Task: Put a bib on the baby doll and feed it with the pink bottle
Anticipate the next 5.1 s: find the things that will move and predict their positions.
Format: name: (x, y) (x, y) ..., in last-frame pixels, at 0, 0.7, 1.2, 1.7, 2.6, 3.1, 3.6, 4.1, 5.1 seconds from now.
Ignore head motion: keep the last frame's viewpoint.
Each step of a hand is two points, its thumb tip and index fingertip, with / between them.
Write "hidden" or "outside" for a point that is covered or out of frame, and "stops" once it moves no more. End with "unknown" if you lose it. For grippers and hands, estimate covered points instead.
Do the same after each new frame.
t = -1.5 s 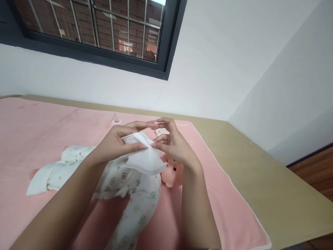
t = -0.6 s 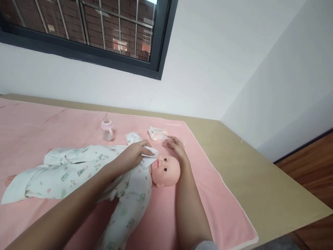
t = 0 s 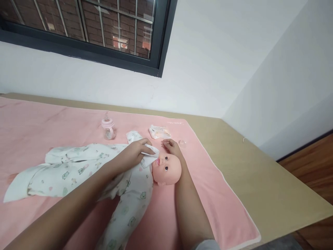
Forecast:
left hand: (139, 154)/(155, 158) (139, 156)/(153, 162) (142, 159)/(155, 168) (143, 159)/(155, 168) (141, 157)/(158, 159) (138, 157)/(155, 158) (137, 158)/(154, 162) (140, 161)/(154, 167) (141, 154)/(149, 160)

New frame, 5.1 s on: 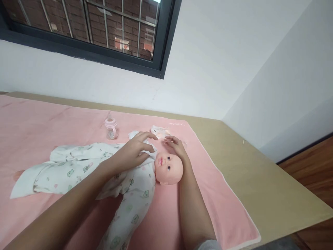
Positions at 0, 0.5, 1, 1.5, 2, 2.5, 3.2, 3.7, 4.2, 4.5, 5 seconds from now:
white wipe cloth: (150, 150) (137, 145) (147, 134) (175, 134) (165, 116) (162, 131) (162, 131) (162, 131) (162, 131) hidden hidden
pink baby bottle: (111, 128) (111, 128) (111, 128) (111, 128) (111, 128) (111, 128) (110, 128) (110, 128) (129, 124) (141, 141) (135, 140)
clear bottle cap: (183, 144) (183, 144) (183, 144) (183, 144) (183, 144) (183, 144) (183, 144) (183, 144) (188, 124) (167, 121) (147, 119)
left hand: (144, 153)/(153, 159) (134, 139)/(142, 146) (126, 127)/(134, 127) (104, 116)/(111, 116) (90, 114)/(99, 113) (92, 116)/(100, 114) unknown
right hand: (166, 140)/(166, 138) (149, 150)/(144, 153) (164, 132)/(161, 137) (182, 134)/(182, 134) (171, 119)/(171, 118) (169, 137)/(168, 137) (182, 148)/(189, 141) (179, 148)/(187, 139) (181, 129)/(187, 120) (160, 132)/(165, 114) (140, 156)/(160, 114)

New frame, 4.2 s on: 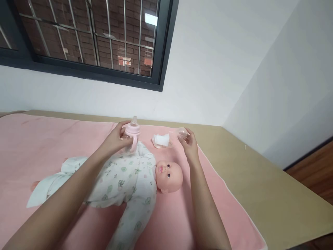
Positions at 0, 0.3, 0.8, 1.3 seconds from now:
pink baby bottle: (132, 135) (142, 150) (138, 149) (147, 151)
clear bottle cap: (183, 133) (162, 135) (151, 134) (157, 137)
left hand: (135, 140)/(132, 123) (142, 158)/(144, 136) (140, 153)/(136, 137) (148, 158)/(149, 143)
right hand: (179, 137)/(184, 129) (157, 142)/(162, 125) (141, 163)/(157, 125) (136, 163)/(159, 127)

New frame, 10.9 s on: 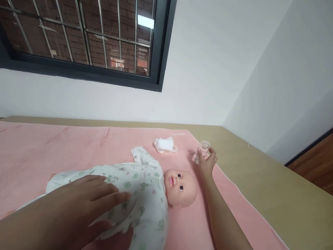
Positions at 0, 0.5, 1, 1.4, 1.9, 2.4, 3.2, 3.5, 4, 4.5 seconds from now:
pink baby bottle: (201, 153) (203, 154) (198, 145) (162, 161) (146, 169) (140, 168) (135, 161) (115, 142) (119, 146) (118, 149)
clear bottle cap: (205, 147) (208, 148) (208, 138) (175, 145) (157, 164) (158, 166) (170, 154) (198, 139) (192, 159) (192, 159)
right hand: (199, 150)/(208, 148) (205, 149)/(207, 150) (205, 138)/(209, 138) (172, 152)/(176, 136) (143, 178)/(153, 153) (146, 180)/(152, 152) (168, 165)/(172, 141) (191, 143)/(196, 134) (190, 159)/(194, 153) (189, 160)/(195, 153)

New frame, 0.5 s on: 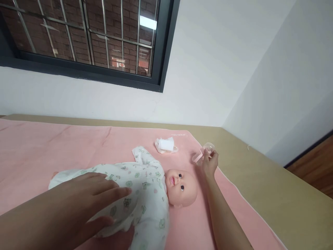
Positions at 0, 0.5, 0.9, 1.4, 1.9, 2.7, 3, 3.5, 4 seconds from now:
pink baby bottle: (203, 155) (199, 146) (164, 161) (149, 169) (142, 167) (137, 161) (117, 142) (120, 146) (119, 148)
clear bottle cap: (209, 149) (208, 139) (177, 145) (160, 163) (160, 165) (173, 154) (199, 140) (192, 160) (193, 160)
right hand: (206, 149)/(208, 151) (206, 139)/(210, 139) (175, 151)/(178, 136) (147, 177)/(156, 153) (149, 179)/(155, 152) (171, 165)/(175, 141) (192, 144)/(197, 134) (191, 159)/(195, 153) (190, 160)/(196, 154)

